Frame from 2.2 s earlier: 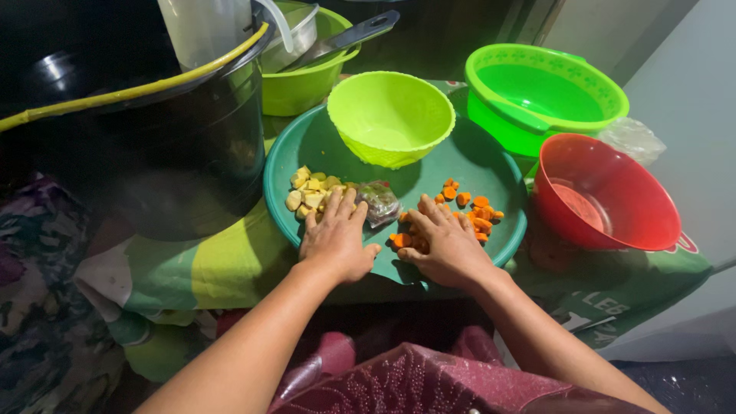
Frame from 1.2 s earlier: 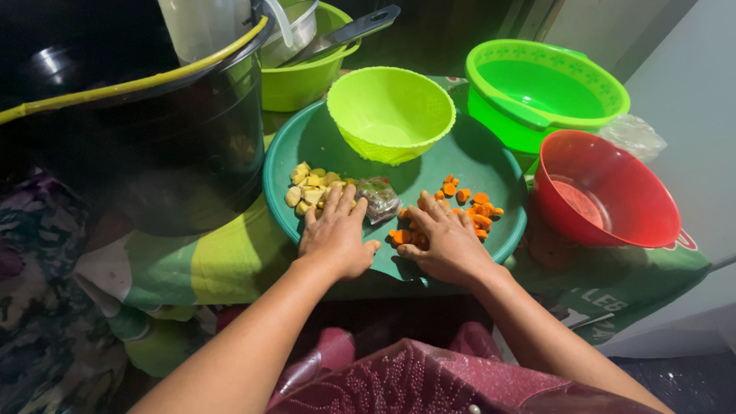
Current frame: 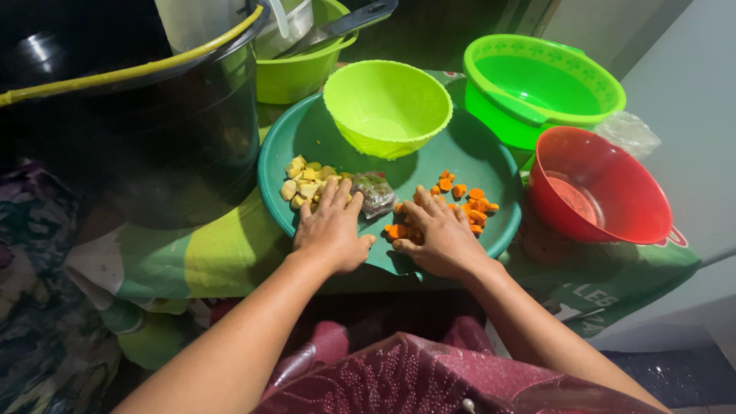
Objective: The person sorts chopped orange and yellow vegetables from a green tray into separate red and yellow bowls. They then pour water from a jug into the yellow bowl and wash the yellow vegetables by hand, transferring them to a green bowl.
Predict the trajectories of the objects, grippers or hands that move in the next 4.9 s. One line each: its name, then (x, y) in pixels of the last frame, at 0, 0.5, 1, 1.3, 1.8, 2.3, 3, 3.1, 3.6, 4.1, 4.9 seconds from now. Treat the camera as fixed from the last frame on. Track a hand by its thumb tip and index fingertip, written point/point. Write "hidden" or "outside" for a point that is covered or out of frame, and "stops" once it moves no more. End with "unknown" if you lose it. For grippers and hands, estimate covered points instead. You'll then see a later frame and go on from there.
red plastic bowl: (600, 186) (600, 186) (600, 186) (600, 186) (600, 186) (600, 186) (600, 186) (600, 186) (600, 186) (594, 148) (324, 183)
small dark plastic-wrapped packet: (374, 194) (374, 194) (374, 194) (374, 194) (368, 182) (378, 189) (461, 147) (456, 148) (462, 153) stops
left hand: (371, 241)/(357, 192) (372, 240)/(358, 191) (372, 239)/(359, 193) (369, 198)/(366, 187) (329, 173)/(329, 158) (321, 205)/(321, 182) (330, 213)/(326, 188) (356, 213)/(343, 178) (441, 210)/(428, 201) (414, 156)/(411, 181) (254, 177)/(262, 160)
right hand: (396, 248)/(408, 200) (396, 247)/(409, 199) (397, 239)/(406, 201) (416, 201)/(415, 197) (359, 198)/(377, 158) (365, 191)/(376, 172) (463, 148)/(493, 131) (458, 156)/(487, 132) (540, 210)/(556, 177) (568, 208)/(561, 181) (370, 246)/(361, 227)

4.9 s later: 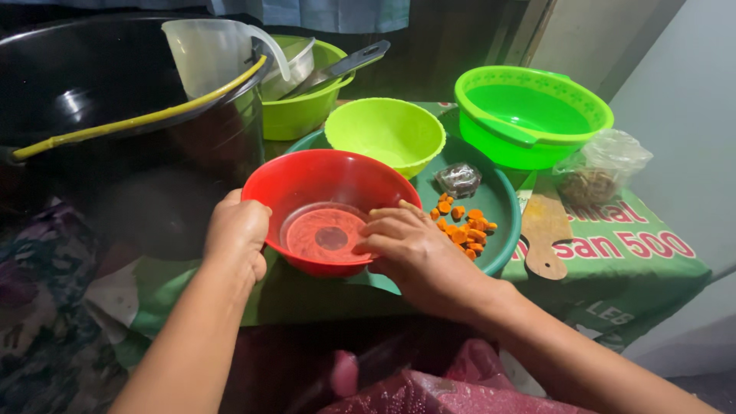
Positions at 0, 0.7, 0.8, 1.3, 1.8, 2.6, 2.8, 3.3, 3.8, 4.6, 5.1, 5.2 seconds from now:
red plastic bowl: (330, 212) (353, 205) (355, 206) (349, 203) (346, 204) (347, 207) (348, 207) (348, 208) (349, 208) (331, 196) (310, 195) (313, 195)
chopped orange vegetable pieces: (462, 229) (462, 229) (462, 229) (456, 229) (450, 229) (444, 248) (444, 248) (450, 237) (459, 221) (342, 228) (327, 226) (328, 226)
left hand: (266, 209)/(273, 193) (299, 193)/(298, 150) (302, 192)/(302, 149) (293, 199)/(290, 153) (293, 199)/(289, 154) (293, 204)/(289, 158) (293, 205)/(290, 161) (296, 207)/(290, 161) (296, 207)/(289, 161) (271, 195)/(268, 147) (248, 192)/(244, 143) (250, 191)/(247, 141)
right hand: (375, 268)/(366, 250) (420, 276)/(418, 213) (417, 273)/(412, 214) (417, 252)/(421, 227) (431, 175)/(435, 173) (425, 197)/(423, 185) (415, 257)/(408, 229) (426, 269)/(412, 242) (438, 193)/(441, 190) (432, 160)/(428, 156) (399, 221)/(407, 211) (384, 238)/(387, 198)

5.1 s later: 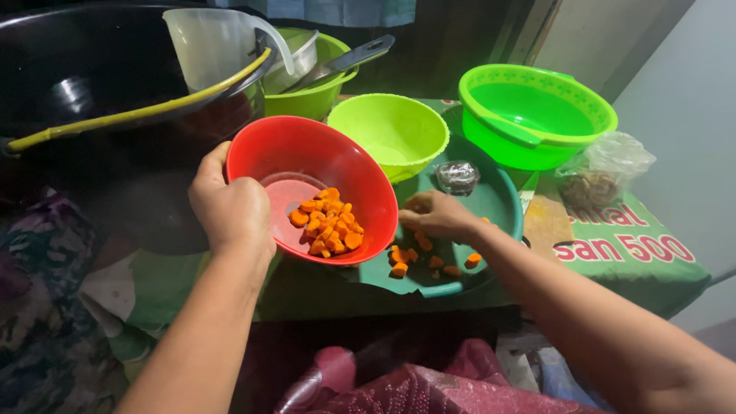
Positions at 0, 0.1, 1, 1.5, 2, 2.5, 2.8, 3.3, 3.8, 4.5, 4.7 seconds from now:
red plastic bowl: (312, 191) (314, 191) (339, 198) stops
chopped orange vegetable pieces: (328, 223) (329, 223) (346, 229) stops
left hand: (248, 187)/(246, 136) (250, 186)/(248, 135) (286, 188)/(284, 143) (290, 194)/(285, 146) (293, 197)/(285, 148) (287, 197)/(280, 149) stops
right hand: (399, 219)/(406, 209) (384, 236)/(387, 196) (429, 277)/(437, 261) (439, 237)/(434, 231) (347, 222)/(333, 197) (433, 226)/(439, 207) (412, 260)/(419, 243) (430, 276)/(428, 268) (436, 236)/(436, 231) (414, 182)/(401, 166) (465, 217)/(454, 207)

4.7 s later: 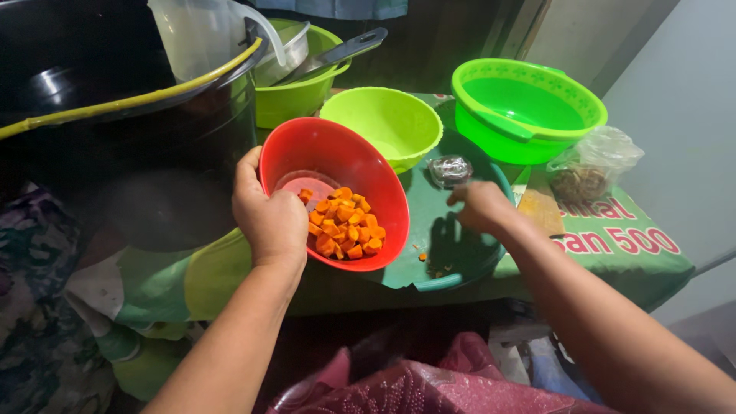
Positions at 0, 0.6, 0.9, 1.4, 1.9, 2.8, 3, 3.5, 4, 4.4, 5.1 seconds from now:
red plastic bowl: (335, 194) (336, 196) (333, 196) (336, 194) (433, 186) (587, 202) stops
chopped orange vegetable pieces: (344, 224) (346, 226) (344, 226) (350, 223) (450, 216) (582, 226) (581, 221) (575, 221) stops
chopped yellow vegetable pieces: hidden hidden hidden hidden (323, 202) (323, 202) (323, 202) (323, 202) (323, 202) (322, 215) (373, 227)
left hand: (281, 192)/(272, 147) (282, 195)/(274, 150) (279, 197)/(269, 152) (278, 200)/(265, 150) (353, 163)/(346, 149) (407, 211)/(400, 198) (403, 213)/(396, 199) (374, 209)/(368, 192) (307, 248)/(300, 175) (314, 250)/(314, 187) (368, 249)/(371, 205)
right hand: (458, 212)/(447, 203) (418, 202)/(412, 201) (428, 255)/(422, 253) (399, 189)/(416, 165) (495, 204)/(488, 197) (621, 232)/(607, 232) (630, 220)/(609, 223) (580, 242)/(579, 254) (357, 259)/(364, 209) (352, 231)/(339, 219) (551, 156)/(555, 149)

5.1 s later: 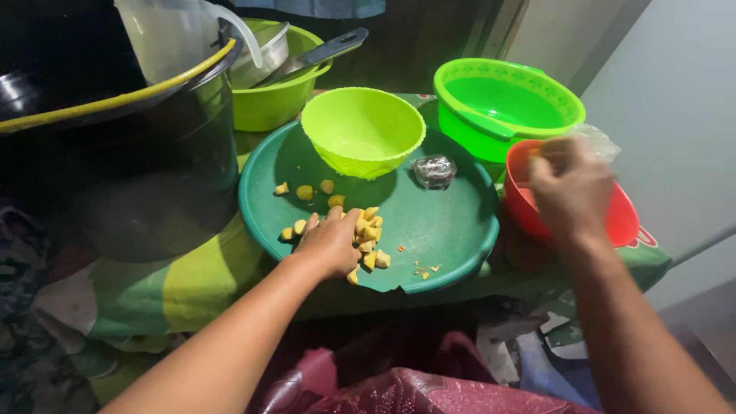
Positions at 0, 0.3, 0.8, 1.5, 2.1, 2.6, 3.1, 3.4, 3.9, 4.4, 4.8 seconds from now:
yellow-green bowl with scalloped rim: (363, 131) (363, 131) (363, 131) (363, 131) (354, 134) (368, 157) (325, 181) stops
chopped yellow vegetable pieces: (359, 235) (359, 235) (350, 232) (341, 232) (334, 234) (334, 234) (334, 234) (322, 258) (317, 248) (311, 206) (347, 181)
left hand: (355, 256)/(357, 211) (356, 257)/(355, 212) (355, 269)/(326, 221) (332, 258)/(331, 215) (330, 255)/(331, 206) (332, 254)/(329, 219) (336, 255)/(327, 225) (338, 244)/(318, 220) (330, 250)/(322, 227) (328, 258)/(329, 232) (332, 253)/(329, 230)
right hand: (533, 159)/(537, 151) (557, 166)/(563, 153) (361, 264)/(351, 205) (363, 175)/(364, 164) (355, 132)/(360, 116) (395, 192)/(394, 187) (355, 285)/(362, 230) (324, 296)/(324, 223) (335, 257)/(336, 245) (341, 210)/(328, 196) (376, 168)/(355, 154)

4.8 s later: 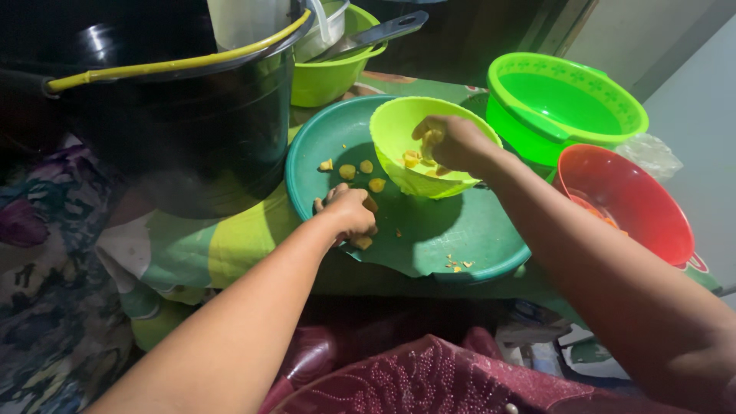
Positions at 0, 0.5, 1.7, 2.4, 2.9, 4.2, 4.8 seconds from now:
yellow-green bowl with scalloped rim: (435, 146) (435, 146) (435, 146) (435, 146) (435, 146) (461, 162) (439, 159)
chopped yellow vegetable pieces: (425, 156) (428, 163) (428, 163) (428, 163) (428, 163) (438, 183) (419, 184)
left hand: (374, 232)/(371, 210) (372, 228)/(369, 207) (368, 243)/(366, 210) (361, 240)/(365, 231) (361, 233)/(360, 228) (422, 153)/(414, 146) (359, 181)/(350, 136)
right hand: (432, 153)/(411, 137) (344, 175)/(327, 162) (399, 251)/(383, 239) (425, 197)/(403, 181) (435, 204)/(422, 197) (437, 242)/(449, 240) (418, 245)/(426, 241)

